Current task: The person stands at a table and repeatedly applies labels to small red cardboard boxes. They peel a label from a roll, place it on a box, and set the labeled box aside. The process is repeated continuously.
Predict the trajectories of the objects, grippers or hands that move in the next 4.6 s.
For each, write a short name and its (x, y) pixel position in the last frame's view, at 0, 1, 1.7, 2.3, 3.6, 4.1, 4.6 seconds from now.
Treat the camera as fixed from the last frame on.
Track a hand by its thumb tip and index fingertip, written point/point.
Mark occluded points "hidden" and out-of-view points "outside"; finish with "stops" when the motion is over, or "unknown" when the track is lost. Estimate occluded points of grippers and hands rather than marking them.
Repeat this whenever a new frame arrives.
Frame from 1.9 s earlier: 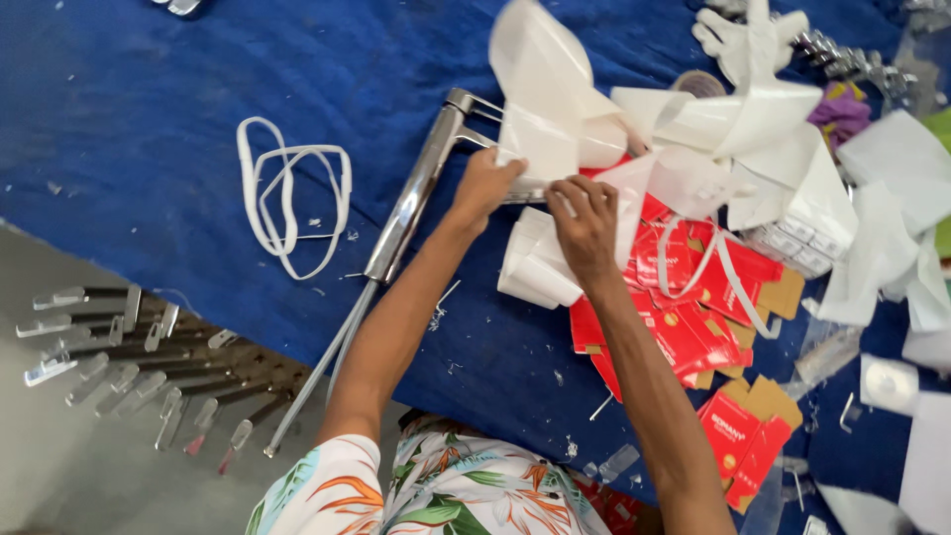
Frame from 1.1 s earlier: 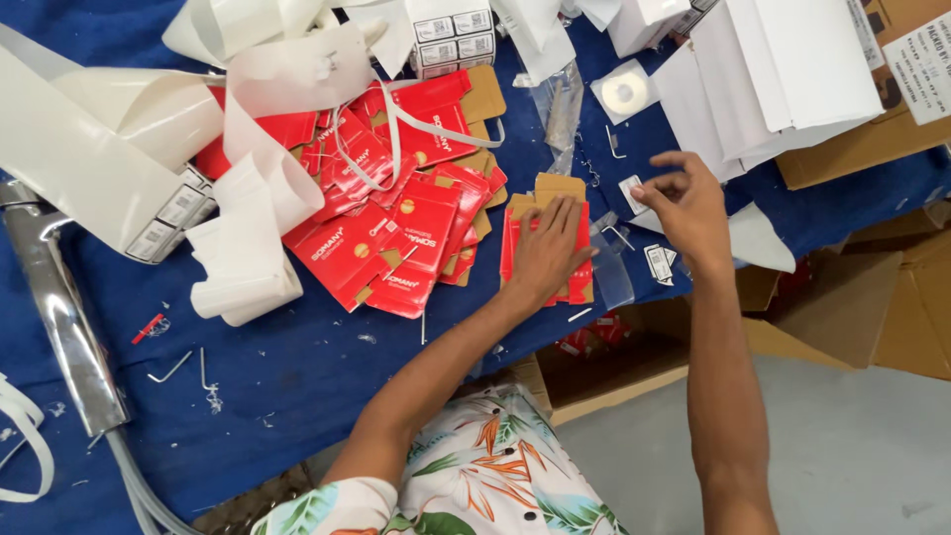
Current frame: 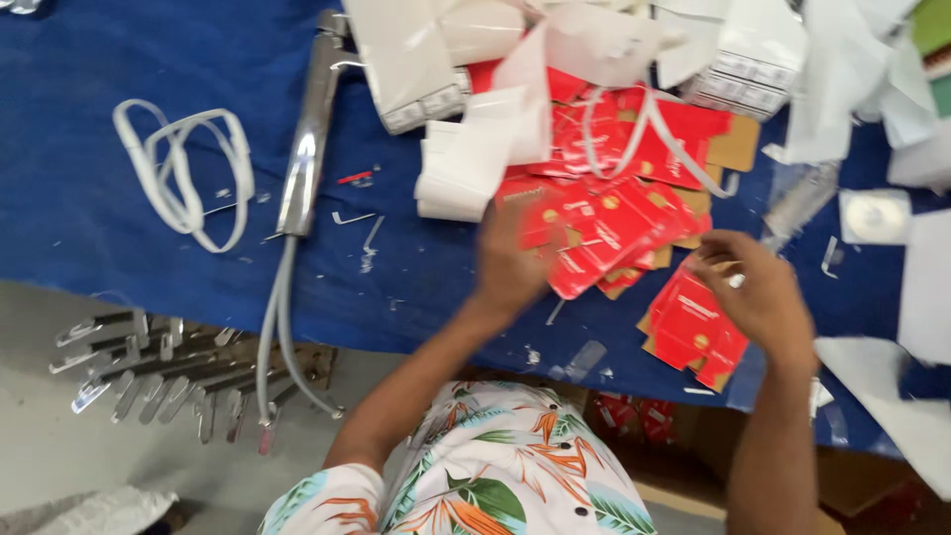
roll of large white labels: (461, 172) (490, 161) (463, 148) (466, 186) (466, 186) (466, 186) (500, 158)
flat red cardboard box: (698, 318) (698, 318) (698, 318) (734, 334) (727, 493) hidden hidden
small QR label: hidden (751, 311) (751, 311) (751, 311) (765, 511) hidden hidden
long white barcode label: hidden hidden (586, 278) (760, 355) (722, 510) hidden hidden
left hand: (559, 226)/(544, 199) (460, 131)/(472, 161) (448, 112)/(425, 94) (750, 351)/(767, 319) (581, 288)/(583, 254) (424, 169)/(418, 158) (474, 125)/(477, 134)
right hand: (692, 270)/(707, 243) (467, 168)/(466, 143) (599, 277)/(616, 262) (769, 348)/(782, 352) (732, 501)/(719, 506) (600, 246)/(605, 238) (492, 158)/(505, 131)

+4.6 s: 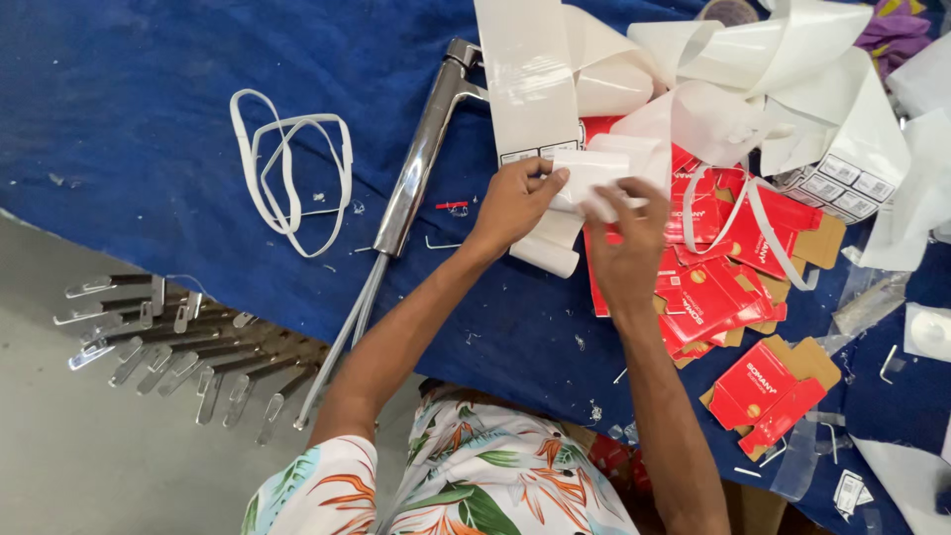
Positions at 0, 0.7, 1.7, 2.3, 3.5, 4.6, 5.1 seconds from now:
roll of small QR labels: (538, 152) (538, 152) (538, 152) (538, 152) (529, 169) (533, 169) (522, 134)
roll of large white labels: (568, 196) (566, 194) (583, 192) (543, 224) stops
flat red cardboard box: (770, 392) (770, 392) (770, 392) (762, 375) (773, 381) (773, 381) (757, 374)
long white barcode label: hidden hidden (765, 395) (777, 399) (785, 403) stops
small QR label: hidden hidden hidden hidden hidden (754, 270) (880, 366)
left hand: (566, 171)/(563, 177) (566, 162)/(572, 178) (624, 218)/(608, 174) (755, 403)/(785, 382) (507, 137)/(505, 141) (532, 108)/(507, 81) (814, 411)/(843, 371)
right hand: (583, 207)/(603, 185) (562, 197)/(569, 184) (786, 385)/(813, 385) (791, 385)/(815, 399) (526, 171)/(526, 150) (734, 270)/(747, 260) (847, 359)/(879, 346)

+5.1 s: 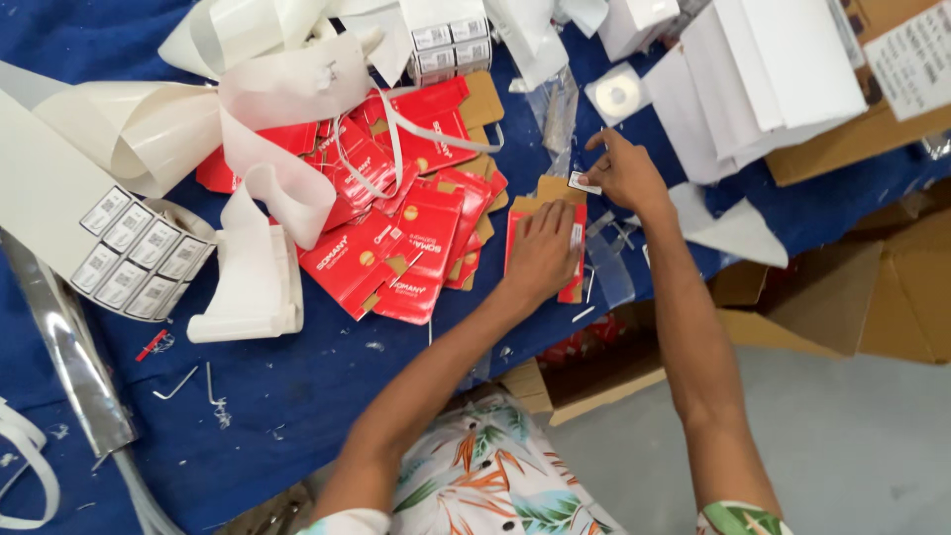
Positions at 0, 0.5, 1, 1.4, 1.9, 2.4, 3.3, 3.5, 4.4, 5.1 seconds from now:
roll of large white labels: (253, 294) (253, 294) (253, 294) (253, 294) (253, 294) (253, 294) (253, 294) (264, 309) (266, 246) (264, 258)
flat red cardboard box: (547, 241) (523, 251) (542, 253) (666, 319) hidden hidden hidden hidden hidden hidden
flat red cardboard box: hidden hidden hidden hidden (391, 280) (396, 248) (560, 246) stops
long white barcode label: (576, 236) (576, 236) (576, 236) (686, 334) hidden hidden hidden hidden hidden hidden
small QR label: (584, 181) (542, 206) (570, 218) (700, 297) hidden hidden hidden hidden hidden hidden
left hand: (581, 250)/(571, 204) (576, 248)/(575, 226) (574, 241)/(590, 228) (647, 312)/(652, 292) (395, 352)/(355, 309) (369, 310)/(367, 283) (126, 327)/(107, 340) (169, 350)/(161, 342) (202, 259)/(183, 232) (213, 263)/(215, 246)
right hand: (580, 182)/(592, 150) (545, 199)/(557, 164) (602, 212)/(593, 191) (675, 346)/(679, 322) (567, 294)/(549, 285) (429, 260)/(422, 214) (416, 263)/(423, 241) (291, 344)/(294, 294) (233, 264)/(236, 222) (247, 330)/(226, 333)

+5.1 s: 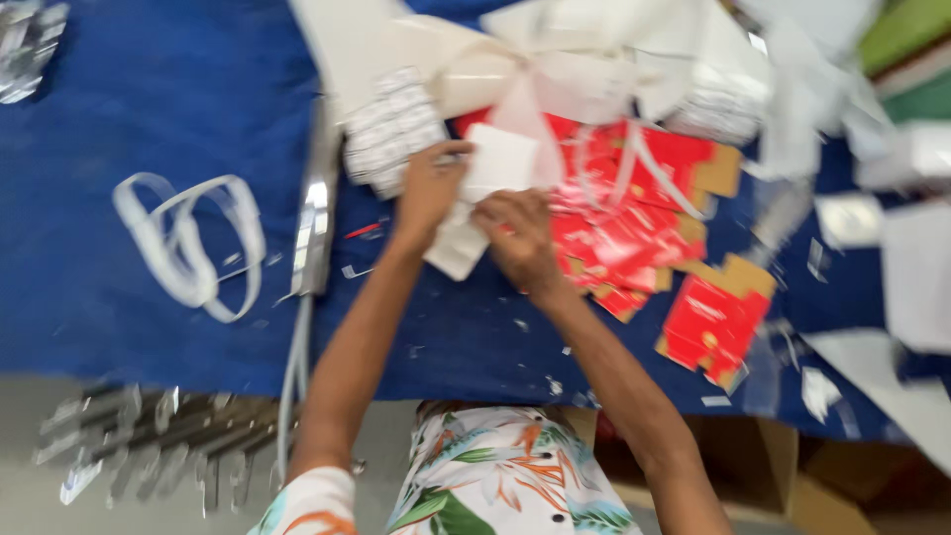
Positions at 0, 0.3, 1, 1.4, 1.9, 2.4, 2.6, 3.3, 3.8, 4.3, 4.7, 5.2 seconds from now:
roll of small QR labels: (394, 137) (394, 137) (394, 137) (394, 137) (394, 137) (390, 127) (403, 142) (394, 141) (400, 154) (364, 147) stops
roll of large white labels: (483, 186) (489, 183) (430, 218) stops
flat red cardboard box: (716, 318) (716, 318) (701, 301) (703, 300) (693, 315) (693, 315) (693, 315) (693, 315) (693, 315) (693, 315) (682, 310) (675, 312)
long white barcode label: hidden (687, 294) (715, 315) (715, 314) (711, 322) stops
small QR label: hidden hidden hidden hidden hidden hidden hidden hidden hidden (750, 288) (765, 281) (707, 289)
left hand: (463, 166)/(469, 155) (527, 160)/(516, 120) (700, 317)/(717, 291) (702, 314)/(718, 289) (553, 267)/(546, 242) (351, 93)/(310, 88) (378, 85)/(329, 91) (345, 84)/(342, 62) (376, 109)/(364, 87) (566, 215)/(544, 172) (715, 349)/(725, 295) (713, 318)/(718, 306)
right hand: (479, 225)/(470, 217) (696, 285)/(730, 264) (718, 298)/(750, 318) (717, 303)/(755, 306) (694, 304)/(733, 278) (416, 149)/(424, 130) (402, 106)/(421, 95) (384, 116)/(381, 87) (390, 131)/(379, 120) (748, 283)/(750, 283) (758, 282)/(761, 281) (693, 287)/(732, 255)

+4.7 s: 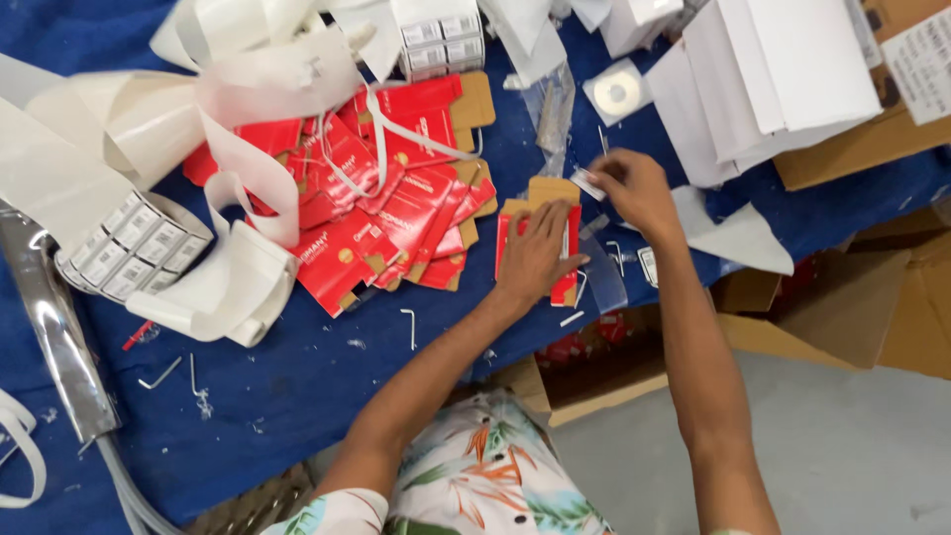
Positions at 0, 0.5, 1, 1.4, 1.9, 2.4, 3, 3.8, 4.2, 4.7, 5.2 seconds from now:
roll of small QR labels: (137, 247) (137, 247) (137, 247) (137, 247) (137, 247) (137, 247) (137, 247) (179, 260) (174, 259) (119, 292) (139, 280)
flat red cardboard box: (539, 244) (534, 250) (537, 244) (615, 239) hidden hidden hidden hidden hidden hidden hidden
flat red cardboard box: hidden hidden hidden hidden hidden (425, 337) (521, 274) stops
long white barcode label: (565, 238) (565, 238) (565, 238) (630, 256) hidden hidden hidden hidden hidden hidden hidden
small QR label: (588, 183) (552, 212) (552, 206) (651, 217) hidden hidden hidden hidden hidden hidden hidden
left hand: (584, 265)/(566, 212) (565, 240)/(564, 225) (533, 219)/(536, 196) (526, 259)/(524, 240) (326, 345)/(293, 314) (390, 403)/(393, 378) (403, 382)/(411, 364) (96, 265)/(48, 272) (54, 299)/(62, 292) (48, 295)/(38, 271) (78, 272)/(106, 267)
right hand: (589, 183)/(592, 180) (544, 214)/(563, 165) (570, 221)/(585, 213) (690, 232)/(682, 226) (714, 369)/(719, 358) (526, 329)/(472, 274) (515, 358)/(526, 266) (118, 287)/(118, 256) (169, 278)/(171, 269) (65, 335)/(12, 328) (58, 332)/(30, 342)

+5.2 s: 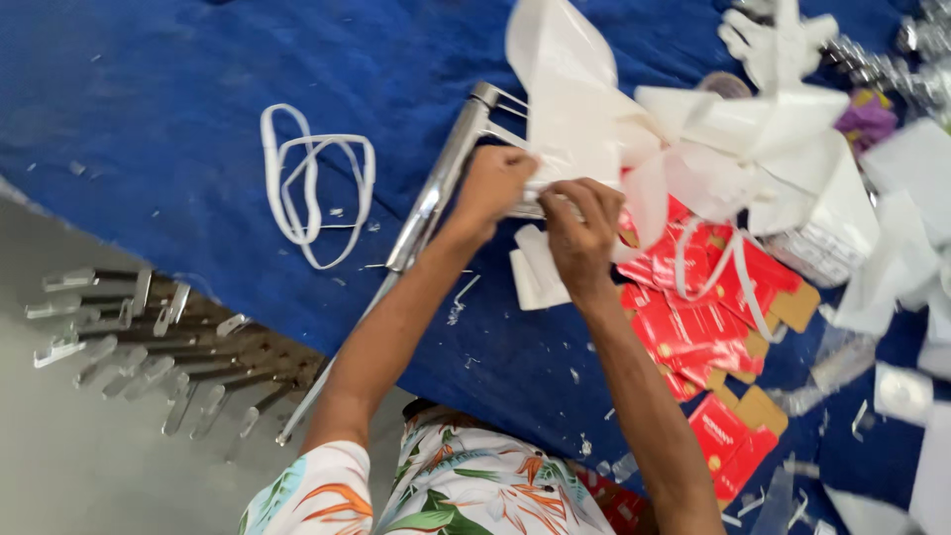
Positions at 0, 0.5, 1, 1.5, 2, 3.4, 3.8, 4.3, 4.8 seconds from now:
roll of large white labels: (541, 267) (541, 267) (541, 267) (541, 267) (541, 267) (609, 258) stops
flat red cardboard box: (736, 437) (736, 437) (717, 426) (724, 421) (757, 458) stops
small QR label: hidden (838, 422) (786, 405) (755, 395) hidden (802, 439) stops
left hand: (531, 164)/(537, 174) (748, 399)/(764, 370) (754, 467)/(769, 432) (752, 459)/(760, 437) (616, 329)/(607, 307) (641, 216)/(618, 228) (640, 210)/(621, 226) (639, 208)/(624, 230) (633, 208)/(610, 232)
right hand: (540, 199)/(540, 195) (819, 424)/(860, 411) (767, 398)/(781, 387) (735, 396)/(772, 387) (757, 400)/(769, 388) (626, 268)/(640, 254) (623, 255)/(639, 238) (633, 247)/(647, 230) (630, 253)/(637, 247)

